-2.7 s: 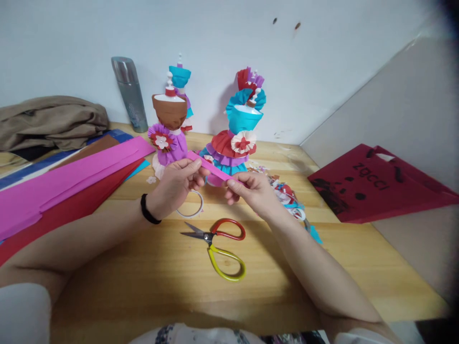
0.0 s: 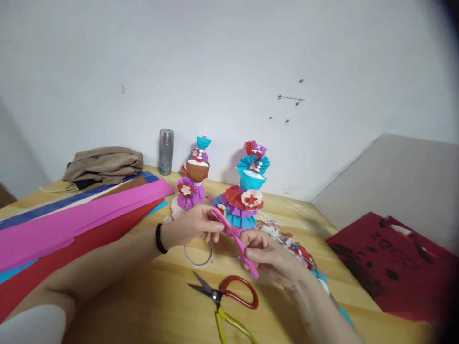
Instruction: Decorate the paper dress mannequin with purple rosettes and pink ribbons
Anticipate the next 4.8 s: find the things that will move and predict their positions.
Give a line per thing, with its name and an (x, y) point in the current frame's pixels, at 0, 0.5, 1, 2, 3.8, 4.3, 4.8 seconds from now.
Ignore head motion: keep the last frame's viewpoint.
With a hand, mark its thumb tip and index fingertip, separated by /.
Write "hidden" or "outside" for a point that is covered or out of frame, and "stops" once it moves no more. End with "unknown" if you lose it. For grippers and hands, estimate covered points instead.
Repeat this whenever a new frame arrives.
long pink paper strip: (231, 231) (211, 195) (191, 168) (191, 144) (201, 155) (193, 147) (193, 155)
left hand: (230, 229)/(226, 232) (197, 197)/(198, 198) (186, 166)/(191, 170) (192, 141)/(174, 147) unknown
right hand: (244, 253)/(242, 253) (233, 225)/(230, 226) (191, 175)/(194, 177) (202, 146)/(203, 142) (211, 154)/(215, 159) (213, 148)/(211, 153) (212, 159)/(210, 157)

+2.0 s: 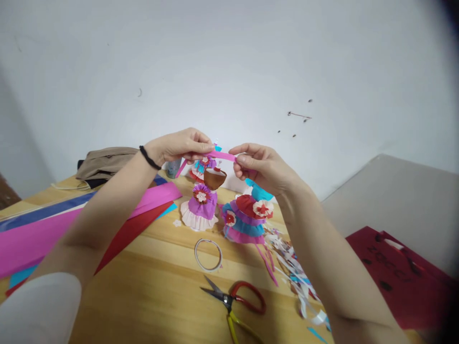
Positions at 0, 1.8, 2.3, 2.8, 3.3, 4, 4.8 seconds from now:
long pink paper strip: (220, 156) (220, 164) (214, 156) (211, 163) (213, 171) (222, 173) (220, 180)
right hand: (232, 159)/(230, 155) (231, 164)/(233, 169) (235, 159)/(231, 163) (230, 168)/(228, 167) (229, 175)/(223, 176) (221, 176)/(217, 171) (223, 178)/(215, 178)

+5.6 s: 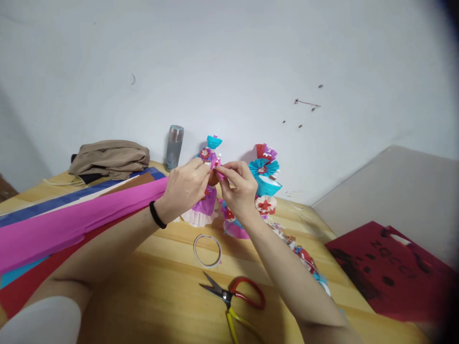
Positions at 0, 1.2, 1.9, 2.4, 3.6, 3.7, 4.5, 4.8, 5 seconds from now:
long pink paper strip: (217, 168) (213, 167) (210, 173) (212, 181) (199, 161) (197, 158) (205, 228) (195, 257) (190, 267)
left hand: (208, 170)/(205, 177) (205, 175)/(205, 182) (212, 176)/(208, 180) (212, 174)/(208, 181) (197, 162)/(196, 167) (198, 160)/(196, 163) (207, 230)/(199, 234) (204, 256)/(199, 261) (203, 256)/(200, 262)
right hand: (223, 172)/(214, 170) (219, 177)/(211, 172) (217, 176)/(211, 174) (218, 176)/(211, 173) (227, 152)/(226, 151) (227, 143)/(227, 144) (244, 208)/(245, 207) (243, 259)/(242, 257) (243, 326)/(226, 282)

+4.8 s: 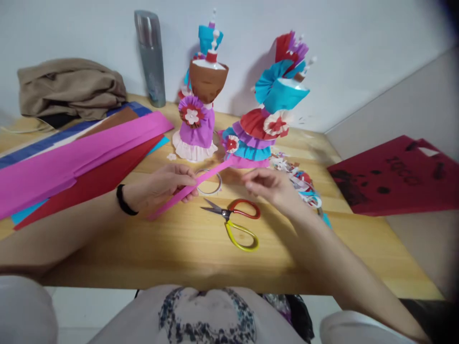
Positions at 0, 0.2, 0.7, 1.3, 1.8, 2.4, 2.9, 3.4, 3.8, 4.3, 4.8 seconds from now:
scissors with red and yellow handles: (229, 217) (228, 215) (234, 212) (226, 196) (221, 194) (220, 195) (221, 197) (222, 202) (218, 222) (221, 219) (224, 217)
long pink paper strip: (189, 187) (187, 196) (189, 191) (191, 186) (191, 188) (191, 188) (191, 190) (166, 193) (155, 195) (175, 196) (175, 216)
left hand: (199, 186)/(195, 190) (199, 186)/(196, 191) (199, 185)/(195, 186) (200, 184)/(195, 184) (200, 185)/(197, 187) (200, 186)/(197, 188) (199, 188)/(197, 189) (194, 180)/(187, 184) (171, 169)/(163, 180) (195, 175)/(187, 178) unknown
right hand: (241, 184)/(241, 183) (238, 231)/(224, 204) (245, 225)/(232, 209) (246, 208)/(219, 207) (230, 204)/(215, 204) (220, 203)/(213, 204) (219, 205)/(215, 206) (223, 213)/(218, 210) (232, 232)/(218, 221) unknown

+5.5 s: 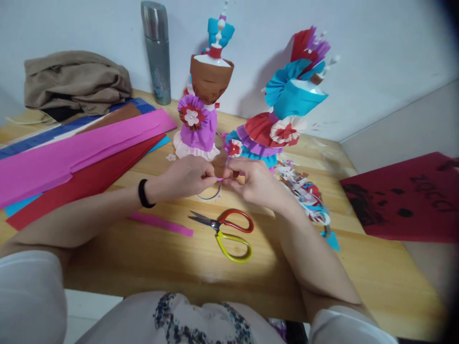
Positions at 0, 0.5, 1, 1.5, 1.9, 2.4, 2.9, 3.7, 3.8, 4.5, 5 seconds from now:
short pink paper strip: (219, 180) (219, 182) (215, 190) (215, 192) (214, 193) (218, 190) (218, 191) (219, 189) (219, 189) (219, 188) (217, 191)
left hand: (217, 181)/(203, 190) (223, 178)/(222, 195) (229, 188)/(219, 203) (233, 190)/(222, 201) (227, 189)/(221, 202) (233, 188)/(220, 203) (232, 189)/(220, 202) stops
right hand: (229, 181)/(226, 181) (230, 181)/(230, 175) (228, 185)/(228, 175) (237, 182)/(234, 178) (223, 180)/(230, 187) (224, 177)/(230, 185) (224, 180)/(230, 183) (219, 187)/(227, 187) (219, 189)/(227, 188) (220, 188)/(226, 189) (220, 182)/(229, 189)

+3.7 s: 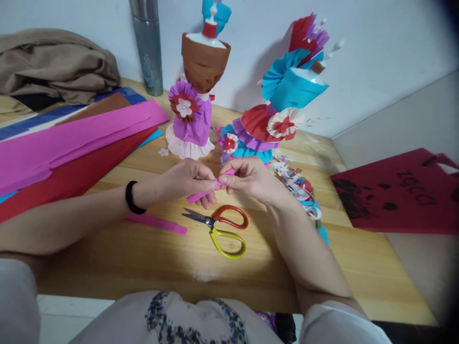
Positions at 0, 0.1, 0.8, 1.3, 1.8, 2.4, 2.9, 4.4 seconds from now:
short pink paper strip: (213, 185) (214, 185) (214, 184) (211, 188) (212, 186) (214, 177) (220, 172) (203, 10)
left hand: (225, 187)/(215, 200) (224, 188)/(215, 200) (225, 188)/(216, 199) (223, 187)/(214, 199) (222, 188)/(214, 198) (216, 158)/(214, 190) (215, 175)/(209, 186) (185, 1)/(178, 5)
right hand: (214, 184)/(221, 184) (213, 185)/(221, 184) (214, 184)/(221, 185) (214, 178)/(224, 186) (212, 186)/(222, 185) (225, 171)/(234, 173) (229, 168)/(236, 169) (233, 12)/(233, 30)

